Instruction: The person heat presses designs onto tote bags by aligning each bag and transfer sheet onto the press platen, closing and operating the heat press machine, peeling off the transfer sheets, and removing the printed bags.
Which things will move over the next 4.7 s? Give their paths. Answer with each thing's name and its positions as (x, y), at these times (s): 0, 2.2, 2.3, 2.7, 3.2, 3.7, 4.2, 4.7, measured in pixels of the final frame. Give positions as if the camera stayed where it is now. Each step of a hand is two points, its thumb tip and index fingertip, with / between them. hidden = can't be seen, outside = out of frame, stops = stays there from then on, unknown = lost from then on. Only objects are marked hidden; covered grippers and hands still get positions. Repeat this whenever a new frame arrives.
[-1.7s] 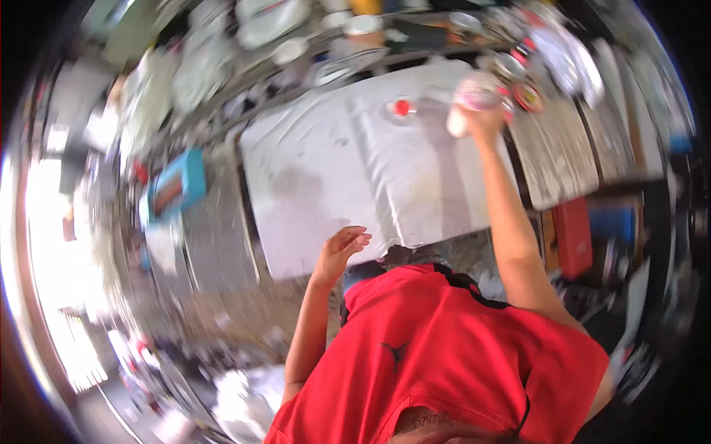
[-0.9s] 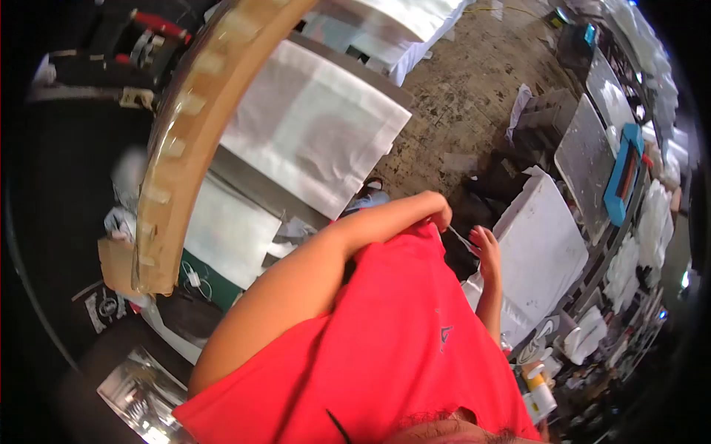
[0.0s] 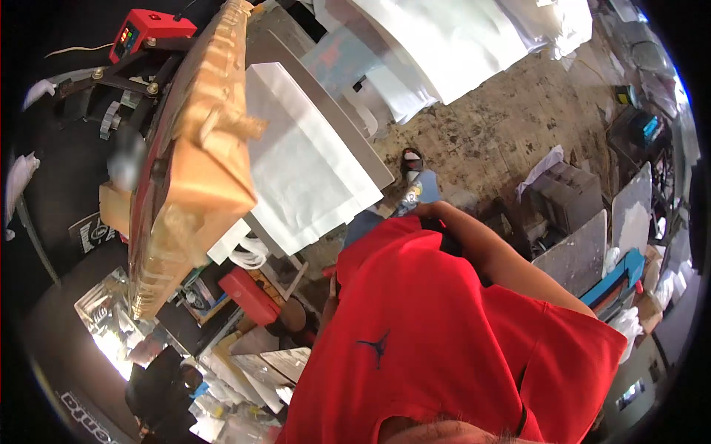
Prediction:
printed logo transfer sheet: hidden hidden hidden (255, 184) (266, 175) (252, 176) (267, 174) (267, 173)

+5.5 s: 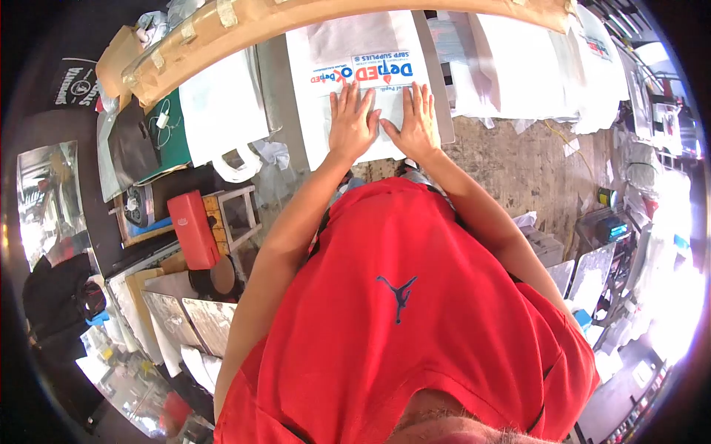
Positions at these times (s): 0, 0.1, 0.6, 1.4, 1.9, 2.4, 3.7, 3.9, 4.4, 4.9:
printed logo transfer sheet: (361, 73) (355, 77) (366, 75) (379, 78) (383, 85) (391, 87) (354, 98) (328, 129) (329, 199) hidden
red heat press upper platen with handle: (300, 11) (300, 11) (300, 11) (300, 11) (300, 11) (300, 11) (300, 11) (300, 11) (344, 13) (347, 55)
right hand: (383, 118)/(409, 86) (383, 119)/(409, 86) (383, 118)/(409, 85) (384, 118)/(410, 85) (384, 118)/(409, 85) (384, 118)/(409, 85) (435, 216)/(428, 179) unknown

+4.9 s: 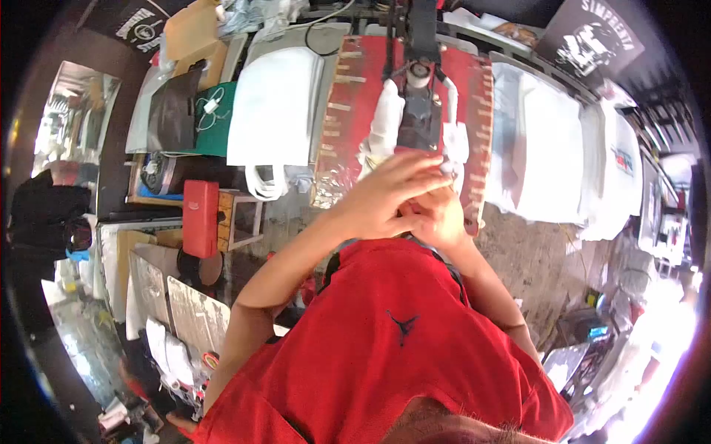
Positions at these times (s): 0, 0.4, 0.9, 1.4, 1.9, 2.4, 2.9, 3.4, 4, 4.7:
red heat press upper platen with handle: (405, 128) (411, 120) (406, 114) (415, 121) (425, 129) (426, 129) (419, 127) (412, 118) (412, 122) (411, 127)
left hand: (428, 234)/(444, 181) (427, 200)/(428, 152) (422, 192)/(420, 152) (426, 191)/(427, 161) (432, 188)/(430, 170) (431, 185)/(427, 174) (423, 184)/(424, 163) (426, 189)/(423, 162) (422, 180)/(421, 169) (328, 429)/(376, 392)
right hand: (405, 209)/(403, 187) (399, 192)/(405, 163) (399, 182)/(404, 159) (442, 262)/(442, 265) (448, 282)/(436, 296) (450, 277)/(439, 291) (418, 214)/(425, 211) (410, 184)/(412, 178) (403, 183)/(409, 176) (403, 183)/(408, 185)

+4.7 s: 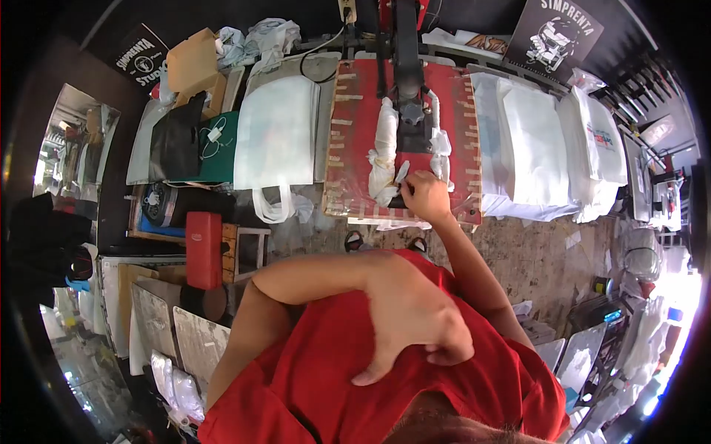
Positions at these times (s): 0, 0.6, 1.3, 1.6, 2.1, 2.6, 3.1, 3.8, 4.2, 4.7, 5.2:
red heat press upper platen with handle: (405, 135) (406, 134) (406, 140) (413, 137) (415, 138) (416, 141) (413, 143) (400, 136) (398, 138) (377, 118) (400, 129)
black fabric bag: (177, 141) (177, 141) (177, 141) (177, 141) (177, 141) (177, 141) (177, 141) (177, 141) (177, 141) (177, 141) (151, 126)
left hand: (384, 396)/(426, 345) (477, 346)/(485, 332) outside/(512, 419) outside/(528, 407) (485, 418)/(529, 427) (513, 377)/(525, 339) (527, 363)/(545, 351) (420, 134)/(422, 101) (416, 135)/(416, 107) (193, 105)/(191, 104) (173, 103)/(167, 103)
right hand: (406, 182)/(410, 183) (405, 183)/(410, 183) (406, 181)/(412, 183) (406, 182)/(412, 183) (408, 183)/(412, 184) (407, 184)/(412, 184) (406, 182)/(410, 183) (409, 174)/(405, 167) (399, 180)/(403, 178) (379, 174)/(392, 172) (406, 188)/(432, 179)

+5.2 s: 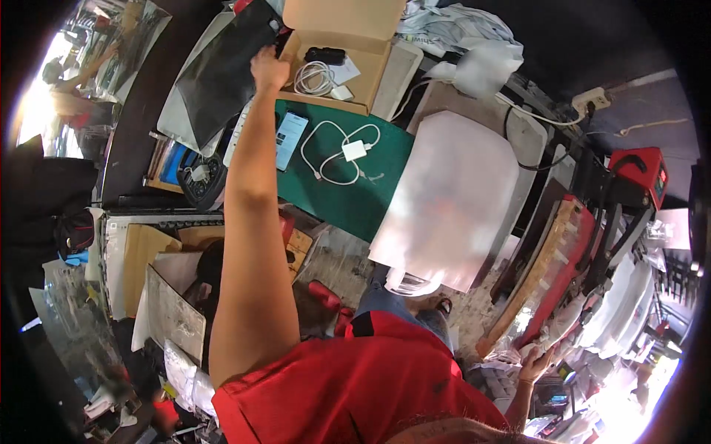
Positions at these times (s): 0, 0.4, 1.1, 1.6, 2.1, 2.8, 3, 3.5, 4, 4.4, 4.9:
red heat press upper platen with handle: (555, 277) (555, 281) (555, 295) (560, 295) (559, 294) (573, 316) (576, 327) (574, 335) (566, 344) (569, 361) (577, 387)
black fabric bag: (226, 72) (234, 86) (281, 121) stops
white charger with cable: (344, 152) (344, 152) (360, 142) (341, 176) (329, 162) (365, 156) stops
left hand: (284, 50)/(270, 44) (261, 141)/(253, 137) (366, 166)/(360, 146) (326, 203)/(324, 182) (322, 182)/(314, 160) (496, 229)/(485, 214) (591, 326)/(595, 312) (592, 324)/(583, 295) (591, 317)/(579, 295) (596, 329)/(588, 310) (520, 359)/(519, 345)
right hand: (536, 345)/(552, 341) (535, 345)/(553, 342) (535, 346)/(541, 345) (535, 346)/(545, 342) (537, 346)/(544, 344) (535, 349)/(543, 349) (532, 360)/(544, 353) (521, 368)/(539, 353) (525, 380)/(541, 366) (538, 399)/(549, 389) (526, 415)/(528, 406)

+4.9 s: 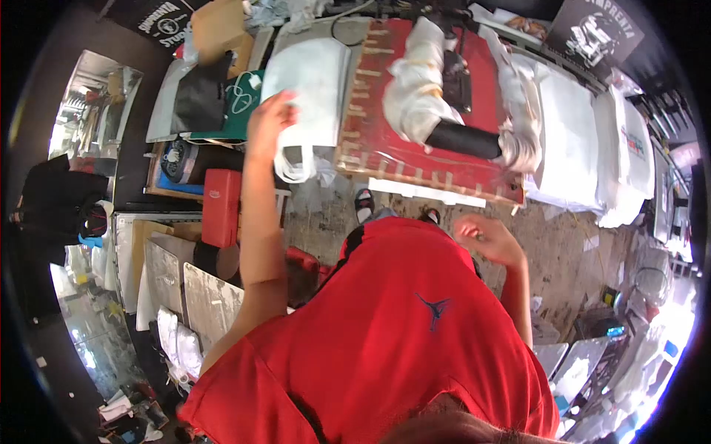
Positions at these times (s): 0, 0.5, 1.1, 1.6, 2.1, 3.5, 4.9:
white tote bag: (428, 193) (428, 193) (427, 175) (419, 168) (395, 154) (290, 96) (298, 92)
printed logo transfer sheet: hidden hidden hidden (426, 140) (410, 143) hidden hidden
left hand: (290, 99)/(299, 98) (370, 191)/(373, 196) (377, 186)/(373, 189) (373, 208)/(365, 190) (373, 192)/(389, 180) (263, 140)/(266, 141) (273, 88)/(267, 84)
right hand: (461, 247)/(457, 232) (482, 206)/(487, 206) (482, 195)/(488, 195) (466, 216)/(466, 215) (478, 182)/(488, 165) (290, 108)/(294, 90) (320, 85)/(348, 74)

